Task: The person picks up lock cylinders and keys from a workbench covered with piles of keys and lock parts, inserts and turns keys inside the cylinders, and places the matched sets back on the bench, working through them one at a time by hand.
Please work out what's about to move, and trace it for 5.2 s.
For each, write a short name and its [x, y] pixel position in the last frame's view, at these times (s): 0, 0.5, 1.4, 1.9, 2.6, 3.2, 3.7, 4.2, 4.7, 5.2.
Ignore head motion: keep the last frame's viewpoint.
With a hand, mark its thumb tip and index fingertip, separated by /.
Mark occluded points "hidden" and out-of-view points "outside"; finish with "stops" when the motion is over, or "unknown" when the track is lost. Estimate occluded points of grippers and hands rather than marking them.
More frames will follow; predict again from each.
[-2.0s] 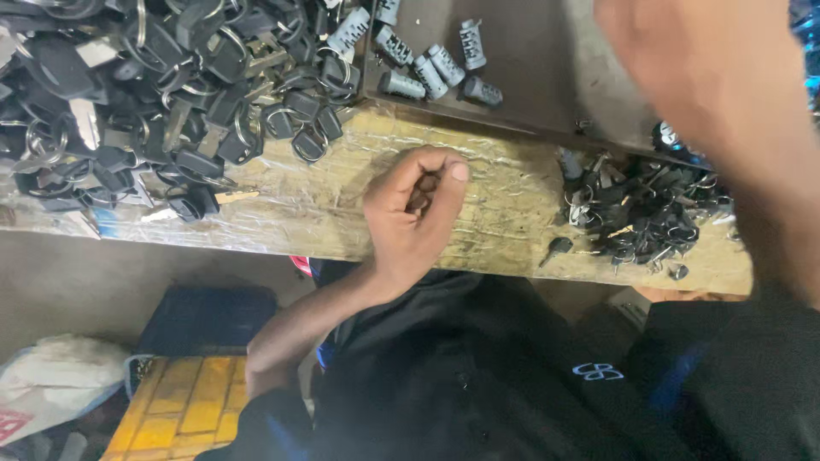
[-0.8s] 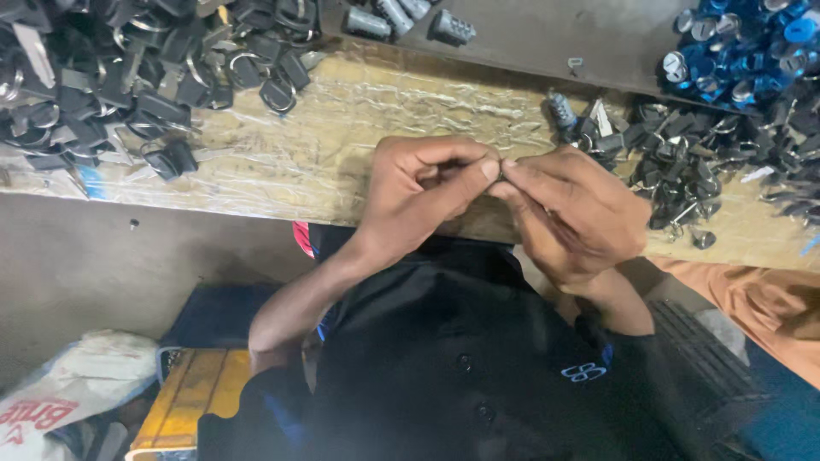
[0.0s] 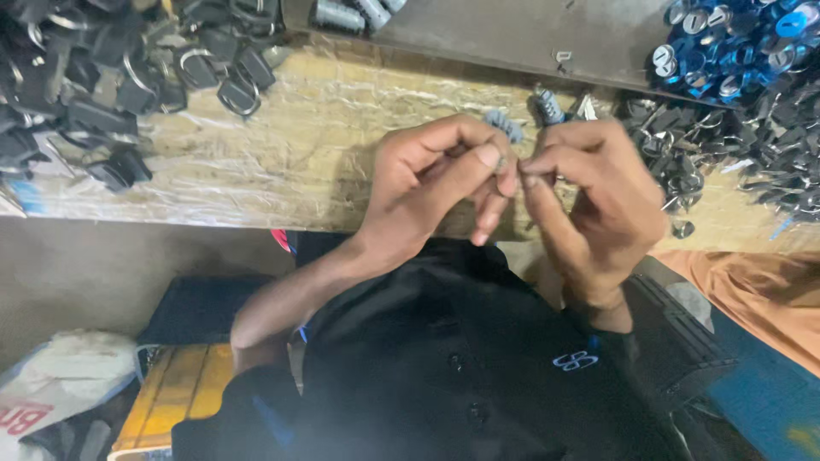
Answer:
grey lock cylinder: [504, 125] [504, 125] [506, 160] [521, 192] [512, 195] [471, 172] [458, 161] [449, 150] [497, 263] [484, 216]
blue lock cap: hidden hidden hidden hidden hidden hidden [602, 6] [552, 142] [512, 249] [485, 249]
left hand: [477, 148]/[494, 165] [410, 133]/[420, 152] [451, 147]/[464, 168] [502, 188]/[506, 204] [499, 187]/[485, 197] [471, 165]/[472, 153] [451, 159]/[452, 148] [440, 147]/[442, 137] [507, 256]/[502, 248] [507, 257]/[504, 230]
right hand: [531, 154]/[542, 136] [552, 135]/[567, 122] [494, 157]/[507, 123] [515, 204]/[532, 175] [494, 188]/[522, 179] [549, 163]/[544, 152] [640, 46]/[628, 3] [616, 42]/[628, 30] [512, 247]/[527, 233] [489, 281]/[512, 251]

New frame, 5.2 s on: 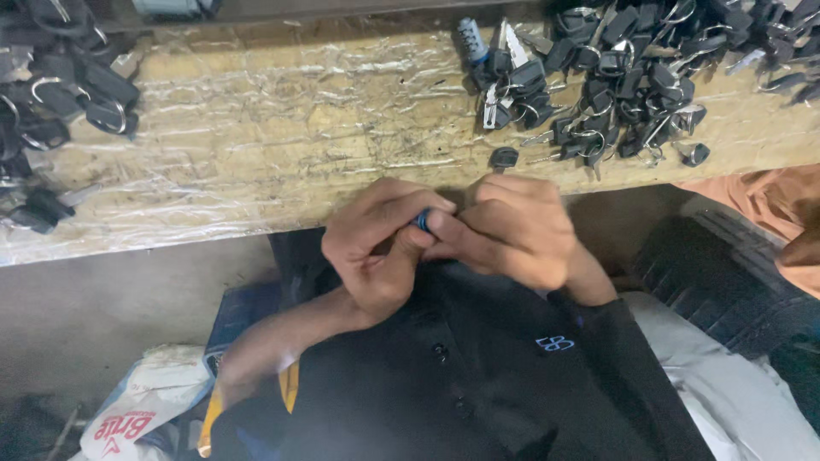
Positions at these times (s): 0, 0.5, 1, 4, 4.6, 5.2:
grey lock cylinder: [416, 183] [370, 119] [422, 155] [374, 103] stops
bunch of black-headed keys: [510, 87] [539, 104] [489, 166] [440, 84] stops
blue lock cap: [423, 220] [383, 121] [433, 151] [396, 99] stops
left hand: [440, 225]/[443, 195] [398, 128]/[398, 103] [439, 165]/[441, 135] [358, 78]/[355, 86] [422, 129]/[418, 129] [421, 118]/[417, 109]
right hand: [442, 253]/[448, 217] [623, 106]/[579, 98] [502, 158]/[504, 149] unknown

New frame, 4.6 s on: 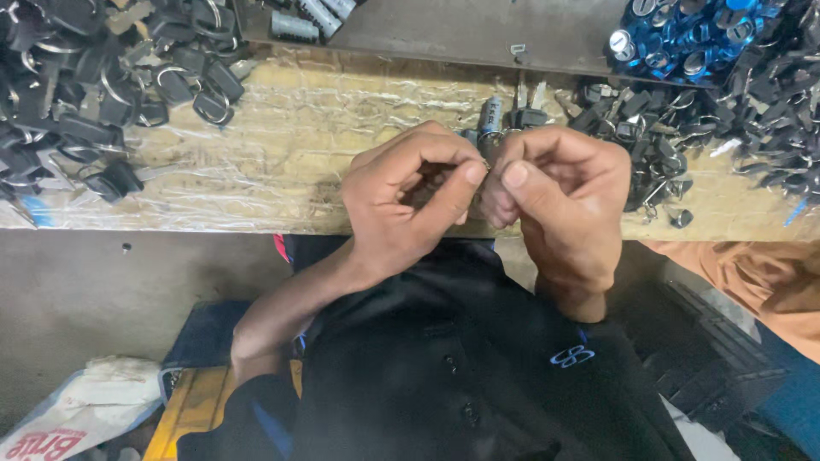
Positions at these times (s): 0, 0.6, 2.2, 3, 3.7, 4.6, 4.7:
grey lock cylinder: outside outside outside outside outside [503, 190] [504, 188]
left hand: [477, 165]/[474, 165] [484, 156]/[484, 148] [425, 120]/[427, 131] [458, 191]/[473, 188] [424, 147]/[428, 149] [474, 177]/[483, 200] [477, 180]/[485, 200]
right hand: [518, 165]/[504, 176] [537, 142]/[522, 166] outside [475, 187]/[488, 188] [487, 86]/[476, 86] [498, 195]/[517, 167] [497, 194]/[509, 170]

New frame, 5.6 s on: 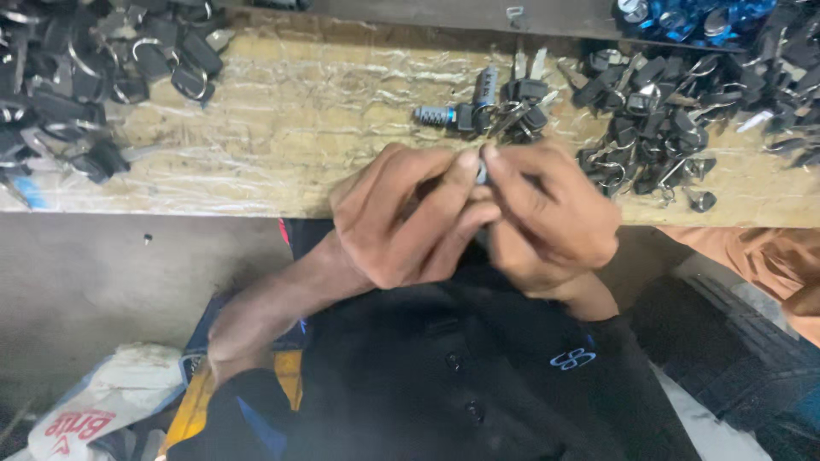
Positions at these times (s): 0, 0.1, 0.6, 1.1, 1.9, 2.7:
grey lock cylinder: [480, 169] [475, 178] [413, 122] [412, 115] hidden [444, 130]
bunch of black-headed keys: [512, 110] [512, 110] [512, 110] [512, 110] [512, 110] [539, 121]
blue lock cap: [451, 115] [451, 115] [451, 115] [451, 115] [451, 115] [485, 115]
left hand: [493, 179]/[477, 151] [479, 182]/[468, 163] [416, 134]/[412, 125] [417, 124]/[409, 116] [480, 246]/[485, 233] [458, 144]/[460, 117]
right hand: [479, 179]/[488, 150] [456, 185]/[481, 168] outside outside [461, 240]/[482, 223] [563, 159]/[576, 142]

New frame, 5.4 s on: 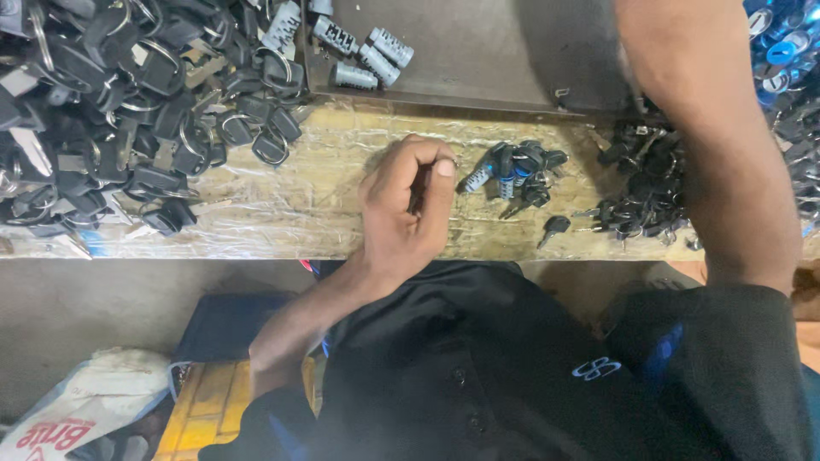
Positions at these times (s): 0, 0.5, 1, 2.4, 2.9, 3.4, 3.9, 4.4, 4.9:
grey lock cylinder: [391, 47] [391, 47] [391, 47] [391, 47] [391, 47] [391, 47] [391, 47] [391, 47] [541, 165]
left hand: [446, 163]/[446, 165] [515, 194]/[512, 205] [546, 221]/[540, 211] [478, 158]/[473, 163] [487, 181]/[498, 180] [488, 204]/[498, 204] [479, 192]/[488, 197] [412, 170]/[419, 168] [468, 184]/[488, 191]

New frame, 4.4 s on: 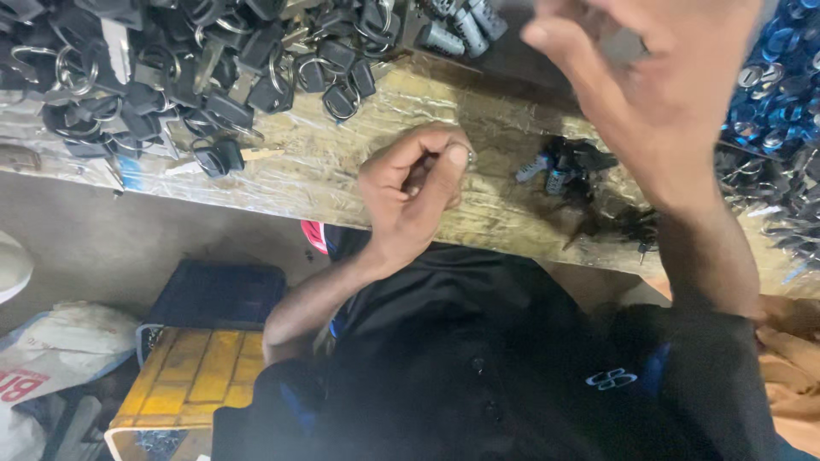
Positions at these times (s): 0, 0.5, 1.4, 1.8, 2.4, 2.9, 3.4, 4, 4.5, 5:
grey lock cylinder: [488, 18] [601, 167] [571, 209] [541, 221] [483, 168] [549, 235] [510, 204] [466, 170] [514, 175] [519, 195]
bunch of black-headed keys: [577, 166] [577, 166] [577, 166] [577, 166] [577, 166] [577, 166] [577, 166] [588, 182] [589, 192] [573, 193]
blue lock cap: hidden hidden hidden hidden hidden [554, 230] [529, 251] [475, 170] [523, 178] [525, 195]
left hand: [460, 154]/[466, 153] [524, 175]/[541, 185] [569, 201]/[553, 201] [545, 208]/[547, 199] [476, 169]/[477, 149] [538, 234]/[542, 231] [539, 266]/[546, 256] [484, 177]/[478, 154] [527, 187]/[534, 166] [496, 201]/[530, 181]
right hand: [514, 59]/[514, 37] [599, 154]/[623, 127] [557, 214]/[585, 198] [558, 221]/[587, 205] [796, 51]/[794, 42] [559, 237]/[571, 224] [503, 265]/[536, 254] [602, 204]/[622, 201] [555, 208]/[596, 176] [546, 178]/[563, 179]

